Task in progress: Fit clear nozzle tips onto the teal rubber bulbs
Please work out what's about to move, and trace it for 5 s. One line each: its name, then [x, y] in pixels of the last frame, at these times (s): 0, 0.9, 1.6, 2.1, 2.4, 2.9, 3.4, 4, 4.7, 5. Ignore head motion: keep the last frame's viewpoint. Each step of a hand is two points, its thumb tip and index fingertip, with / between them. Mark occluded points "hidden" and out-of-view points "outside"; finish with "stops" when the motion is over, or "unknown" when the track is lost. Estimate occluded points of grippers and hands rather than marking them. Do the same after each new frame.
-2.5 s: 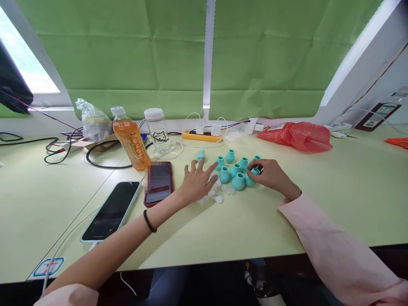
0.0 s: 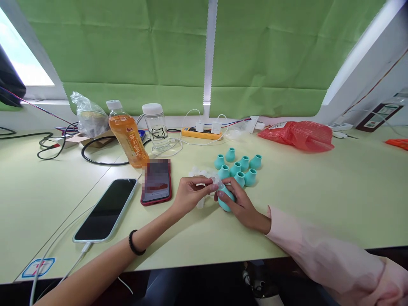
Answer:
teal rubber bulb: [226, 199] [229, 200] [230, 200] [229, 199] [238, 192] [227, 197] [228, 201] [253, 184] [230, 210] [221, 198]
clear plastic nozzle tube: [220, 187] [220, 184] [221, 185] [219, 186] [229, 176] [211, 192] [210, 200] [219, 209] hidden hidden
left hand: [218, 187]/[219, 187] [211, 190]/[216, 188] [212, 187]/[216, 184] [215, 195]/[213, 193] [203, 177]/[203, 181] [205, 177]/[207, 181] [217, 188]/[203, 203] [224, 200]/[206, 214] [212, 190]/[209, 183] [208, 180]/[204, 174]
right hand: [220, 193]/[220, 190] [221, 192]/[226, 191] [221, 191]/[226, 190] [220, 194]/[225, 192] [229, 186]/[235, 184] [213, 203]/[216, 194] [214, 211]/[217, 207] [243, 187]/[241, 184] [223, 209]/[220, 206] [213, 196]/[212, 193]

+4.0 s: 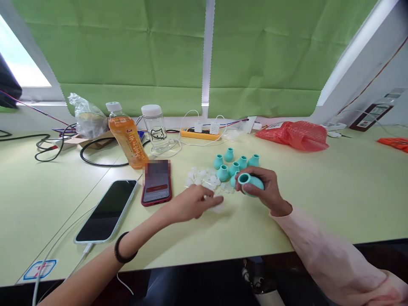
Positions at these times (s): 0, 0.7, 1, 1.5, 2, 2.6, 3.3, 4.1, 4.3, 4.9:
teal rubber bulb: [251, 183] [229, 209] [220, 198] [221, 187] [267, 158] [259, 172] stops
left hand: [223, 199]/[205, 213] [211, 190]/[208, 183] [207, 180]/[203, 174] [195, 172]/[194, 167] [201, 190]/[203, 181] [206, 186]/[205, 184] [210, 198]/[214, 189] [211, 201]/[215, 193] [213, 203]/[215, 197] [212, 202]/[211, 197]
right hand: [241, 186]/[239, 183] [222, 208]/[219, 205] [212, 196]/[211, 192] [220, 185]/[218, 179] [262, 150]/[266, 152] [256, 166]/[262, 162] [231, 189]/[219, 186] [218, 192]/[214, 187] [218, 191]/[216, 190] [217, 197]/[214, 198]

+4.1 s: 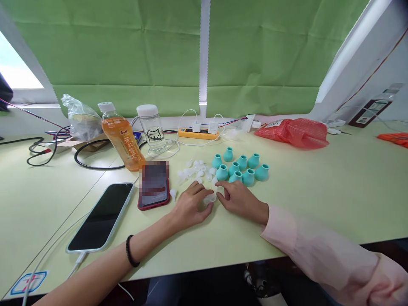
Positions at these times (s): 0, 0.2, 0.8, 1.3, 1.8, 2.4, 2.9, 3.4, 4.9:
teal rubber bulb: [236, 178] [236, 178] [236, 178] [236, 178] [236, 178] [236, 178] [236, 178] [236, 178] [222, 189]
clear plastic nozzle tube: [210, 198] [211, 201] [209, 200] [210, 199] [207, 198] [208, 199] [209, 199] [208, 199] [204, 185]
left hand: [211, 203]/[215, 195] [213, 205]/[214, 198] [212, 204]/[211, 199] [212, 203]/[211, 198] [210, 202]/[209, 198] [211, 202]/[211, 197] [209, 202]/[209, 198] [210, 203]/[211, 198] [207, 188]/[202, 178]
right hand: [218, 194]/[214, 188] [218, 192]/[216, 191] [217, 199]/[214, 199] [217, 202]/[210, 198] [216, 199]/[210, 196] [216, 203]/[209, 198] [215, 201]/[209, 196] [218, 197]/[214, 197] [221, 197]/[209, 185]

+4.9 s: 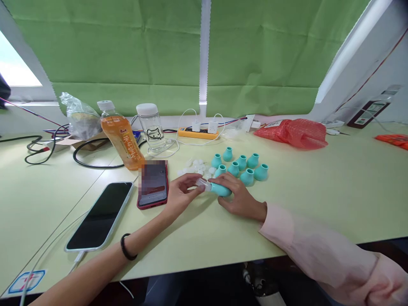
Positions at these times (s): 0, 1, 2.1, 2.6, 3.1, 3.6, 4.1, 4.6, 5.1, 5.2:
teal rubber bulb: [221, 189] [224, 197] [231, 206] [231, 206] [229, 203] [234, 194] [232, 195] [229, 188] [229, 191] [230, 192]
clear plastic nozzle tube: [204, 184] [207, 196] [211, 201] [212, 201] [211, 193] [225, 180] [223, 181] [213, 185] [214, 189] [215, 190]
left hand: [206, 187]/[202, 178] [213, 200]/[211, 193] [215, 205]/[215, 198] [217, 206]/[215, 200] [207, 196]/[210, 183] [200, 187]/[200, 176] [200, 191]/[201, 183] [206, 187]/[208, 181] [208, 195]/[210, 184] [208, 195]/[210, 185]
right hand: [221, 196]/[208, 184] [219, 207]/[214, 202] [222, 216]/[221, 210] [223, 216]/[222, 213] [219, 208]/[220, 205] [228, 192]/[223, 192] [225, 193]/[222, 195] [220, 192]/[220, 184] [219, 196]/[217, 189] [218, 196]/[216, 190]

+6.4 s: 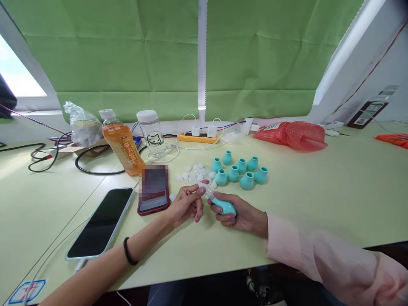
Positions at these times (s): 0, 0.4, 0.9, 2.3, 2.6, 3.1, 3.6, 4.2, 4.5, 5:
teal rubber bulb: [225, 207] [225, 208] [223, 195] [267, 160] stops
clear plastic nozzle tube: [209, 195] [209, 194] [209, 188] [273, 149] stops
white cone nozzle tip: [203, 186] [205, 187] [203, 183] [277, 144] stops
clear plastic nozzle tube: hidden hidden hidden hidden hidden [208, 194] [211, 199] [215, 202] [213, 200] [211, 200]
left hand: [205, 187]/[211, 184] [202, 187]/[213, 185] [201, 184]/[208, 181] [197, 194]/[205, 181] [198, 195]/[205, 189] [208, 198]/[211, 192] [208, 204]/[212, 196] [211, 207]/[215, 199] [210, 205]/[211, 192] [209, 205]/[211, 196]
right hand: [213, 193]/[211, 203] [213, 196]/[211, 204] [212, 196]/[211, 189] [266, 152]/[273, 142] [249, 165]/[251, 155] [217, 193]/[212, 190] [217, 192]/[213, 189] [216, 189]/[215, 189] [215, 196]/[213, 196] [215, 201]/[211, 199]

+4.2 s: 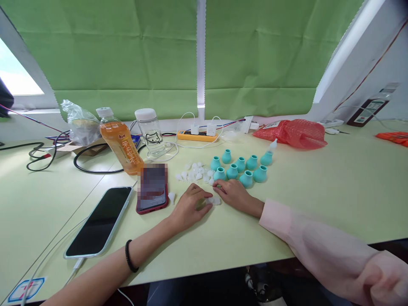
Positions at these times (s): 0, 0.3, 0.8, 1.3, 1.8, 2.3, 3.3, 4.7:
teal rubber bulb: [220, 174] [220, 174] [220, 174] [220, 174] [220, 174] [220, 174] [222, 178] [224, 188]
clear plastic nozzle tube: [214, 201] [211, 198] [209, 199] [210, 200] [209, 202] [209, 201] [214, 203] [204, 190]
left hand: [210, 205]/[213, 198] [208, 204]/[210, 191] [208, 203]/[209, 194] [209, 203]/[207, 199] [209, 203]/[206, 200] [209, 203]/[208, 200] [214, 208]/[214, 202] [207, 194]/[206, 185]
right hand: [214, 187]/[213, 188] [213, 195]/[211, 195] [213, 199]/[210, 198] [216, 200]/[208, 197] [217, 203]/[209, 200] [217, 203]/[207, 202] [220, 184]/[220, 172] [218, 190]/[213, 182]

